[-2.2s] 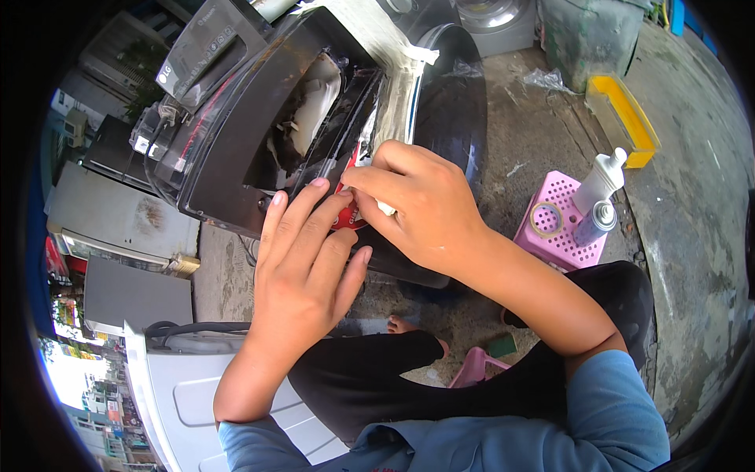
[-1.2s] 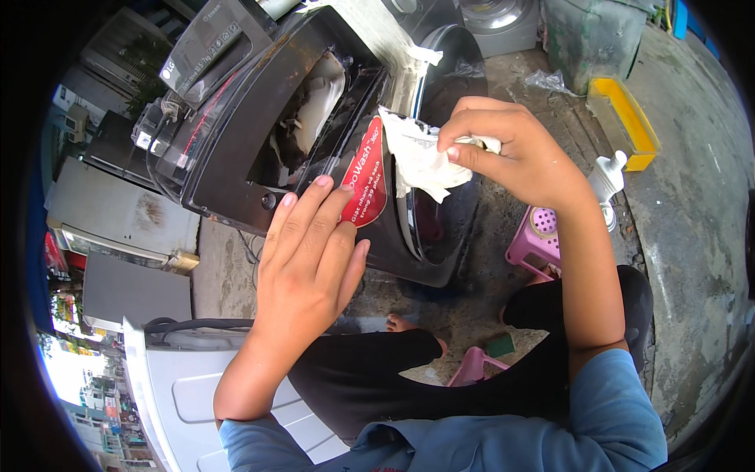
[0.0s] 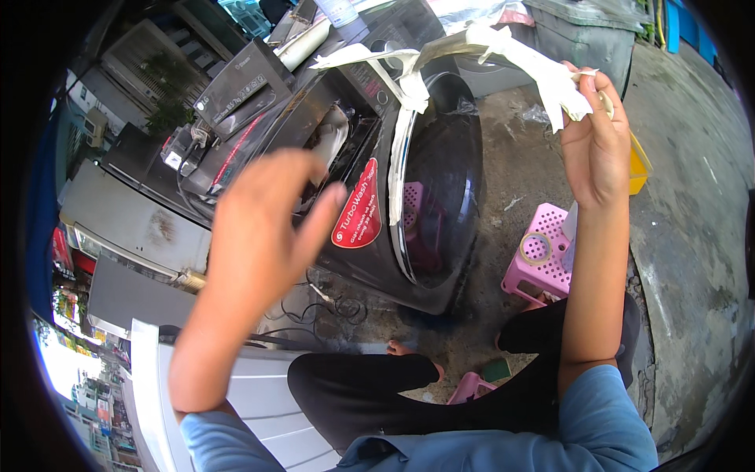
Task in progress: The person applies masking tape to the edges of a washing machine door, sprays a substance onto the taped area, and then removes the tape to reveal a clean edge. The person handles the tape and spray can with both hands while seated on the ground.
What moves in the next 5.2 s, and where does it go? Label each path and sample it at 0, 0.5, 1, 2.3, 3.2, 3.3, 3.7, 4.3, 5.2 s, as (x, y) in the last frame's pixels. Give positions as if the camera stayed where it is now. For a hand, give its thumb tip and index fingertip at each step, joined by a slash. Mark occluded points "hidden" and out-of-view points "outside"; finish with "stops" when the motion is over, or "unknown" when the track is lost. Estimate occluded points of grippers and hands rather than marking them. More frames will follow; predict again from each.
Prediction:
crumpled white masking tape and paper: (531, 65) (615, 49) (550, 116) (338, 328) (380, 332) (381, 330) (359, 337) (356, 335) (366, 341)
strip of masking tape: (399, 159) (399, 159) (399, 159) (399, 159) (400, 155) (397, 163) (357, 315) hidden hidden
left hand: (337, 191)/(319, 165) (355, 52)/(353, 35) (488, 49)/(464, 16) (341, 342)/(329, 310) (400, 345)/(370, 295) (401, 345)/(375, 297) (392, 355)/(359, 313) (380, 350)/(353, 308) (385, 356)/(368, 324)
right hand: (594, 81)/(575, 69) (682, 115)/(669, 85) (600, 108)/(594, 89) (360, 367)/(339, 329) (407, 131)/(413, 137) (404, 144)/(410, 149) (382, 309)/(387, 301) (388, 291)/(382, 260) (339, 243)/(359, 192)

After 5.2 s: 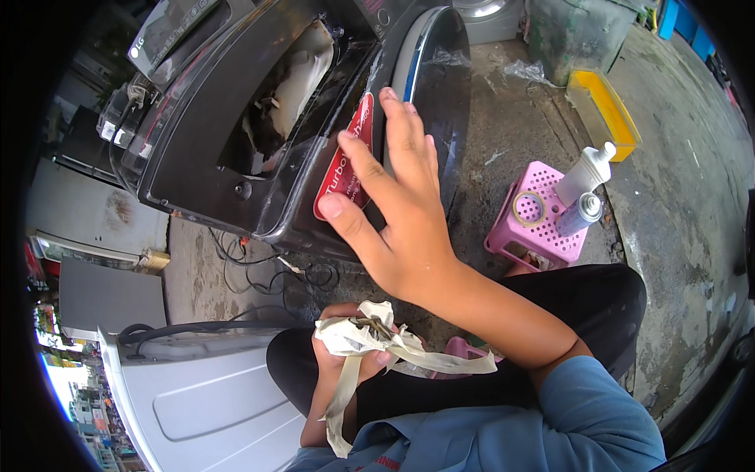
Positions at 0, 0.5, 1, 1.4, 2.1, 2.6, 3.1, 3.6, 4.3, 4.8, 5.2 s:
crumpled white masking tape and paper: (360, 334) (362, 339) (364, 346) (373, 348) (374, 347) (373, 348) (376, 347) (376, 333) (369, 340) (370, 338) (373, 336)
left hand: (387, 352)/(358, 309) (390, 356)/(355, 311) (396, 362)/(366, 320) (402, 366)/(371, 320) (402, 365)/(375, 321) (402, 367)/(370, 319) (404, 365)/(378, 321) (405, 353)/(380, 310) (398, 358)/(373, 316) (396, 356)/(370, 312) (398, 353)/(374, 310)
right hand: (321, 216)/(346, 142) (387, 159)/(379, 167) (325, 219)/(340, 220) (360, 156)/(376, 162) (361, 173)/(375, 180) (366, 100)/(435, 66) (435, 96)/(468, 72) (370, 183)/(414, 108) (367, 210)/(437, 135) (339, 173)/(396, 106) (310, 196)/(362, 114)

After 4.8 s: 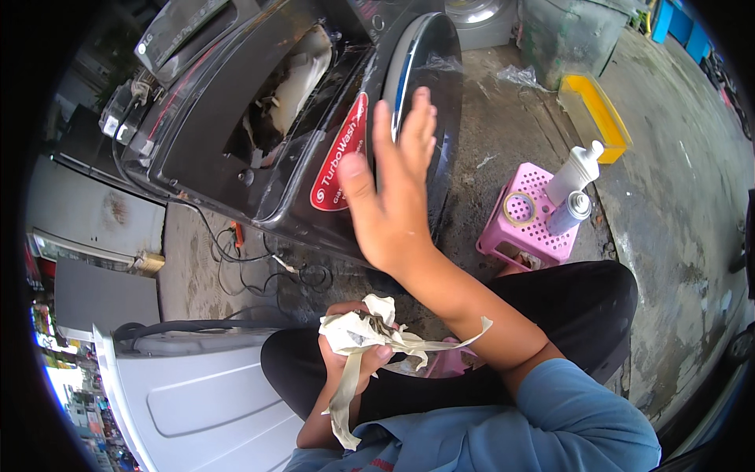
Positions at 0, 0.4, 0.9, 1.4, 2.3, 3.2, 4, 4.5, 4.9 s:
crumpled white masking tape and paper: (363, 330) (367, 328) (366, 327) (360, 334) (370, 338) (377, 340) stops
left hand: (390, 348)/(363, 306) (391, 345)/(368, 303) (393, 344)/(364, 302) (387, 349)/(363, 307) (402, 356)/(375, 314) (405, 357)/(382, 319) stops
right hand: (335, 167)/(389, 106) (307, 189)/(357, 114) (332, 197)/(413, 115) (305, 210)/(413, 107) (406, 188)/(440, 142) (358, 216)/(360, 157) (320, 217)/(321, 146) (327, 218)/(333, 140) unknown

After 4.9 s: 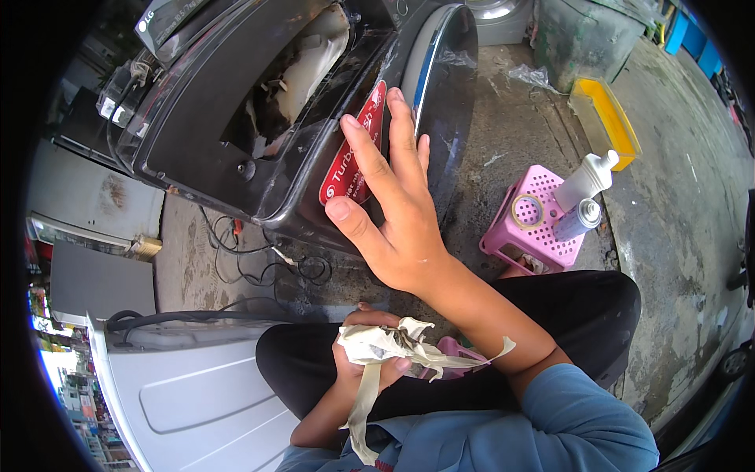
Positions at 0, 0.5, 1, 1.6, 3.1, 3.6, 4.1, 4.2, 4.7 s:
crumpled white masking tape and paper: (381, 342) (382, 342) (382, 343) (381, 343) (382, 345) (382, 345) (384, 344) (385, 344) (392, 332)
left hand: (408, 360)/(387, 320) (410, 355)/(382, 322) (409, 362)/(388, 321) (409, 361)/(388, 322) (410, 363)/(389, 322) (409, 363)/(388, 323) (410, 362)/(390, 322) (411, 361)/(392, 322) (419, 349)/(401, 311)

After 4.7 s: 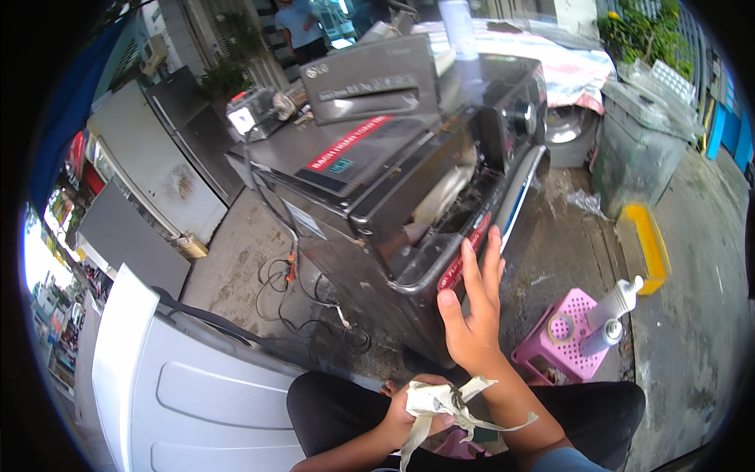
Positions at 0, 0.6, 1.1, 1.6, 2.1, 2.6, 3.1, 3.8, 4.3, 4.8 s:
crumpled white masking tape and paper: (434, 400) (458, 372) (484, 378) (472, 370) (476, 384) (473, 384) (444, 372) (453, 351) (460, 366) (457, 377)
left hand: (452, 418)/(447, 385) (464, 394)/(476, 368) (492, 406)/(507, 377) (490, 404)/(484, 372) (492, 415)/(507, 365) (482, 428)/(496, 367) (446, 410)/(479, 358) (459, 389)/(489, 325) (461, 396)/(488, 343) (461, 418)/(469, 325)
right hand: (436, 292)/(461, 241) (449, 264)/(471, 205) (464, 282)/(467, 236) (462, 278)/(473, 228) (456, 279)/(462, 232) (465, 272)/(473, 226) (469, 396)/(455, 375) (472, 385)/(471, 374) (474, 300)/(480, 241) (454, 288)/(471, 223)

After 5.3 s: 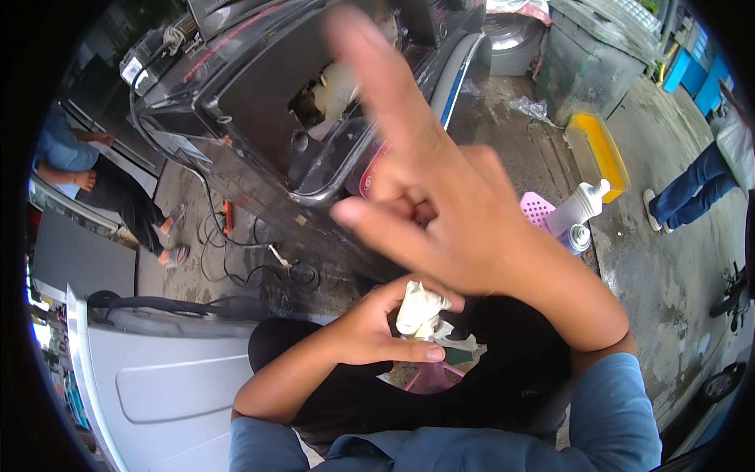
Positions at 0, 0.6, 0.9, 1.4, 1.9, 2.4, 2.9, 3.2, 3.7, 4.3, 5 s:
crumpled white masking tape and paper: (422, 312) (398, 304) (384, 288) (370, 299) (346, 356) (425, 327) (463, 303) (420, 298) (396, 274) (389, 299) (423, 320)
left hand: (439, 352)/(450, 295) (438, 324)/(417, 299) (433, 311)/(417, 275) (409, 300)/(411, 279) (401, 418)/(379, 321) (440, 333)/(389, 233) (396, 248)/(455, 253) (390, 246)/(452, 251) (361, 259)/(409, 235) (414, 287)/(419, 297) (400, 410)/(383, 239)
right hand: (361, 210)/(341, 98) (432, 144)/(455, 155) (420, 161)/(430, 158) (418, 170)/(415, 138) (405, 267)/(340, 290) (407, 360)/(405, 300) (421, 321)/(438, 302) (407, 318)/(411, 297) (402, 309)/(378, 279) (416, 333)/(388, 266) (413, 317)/(408, 282)

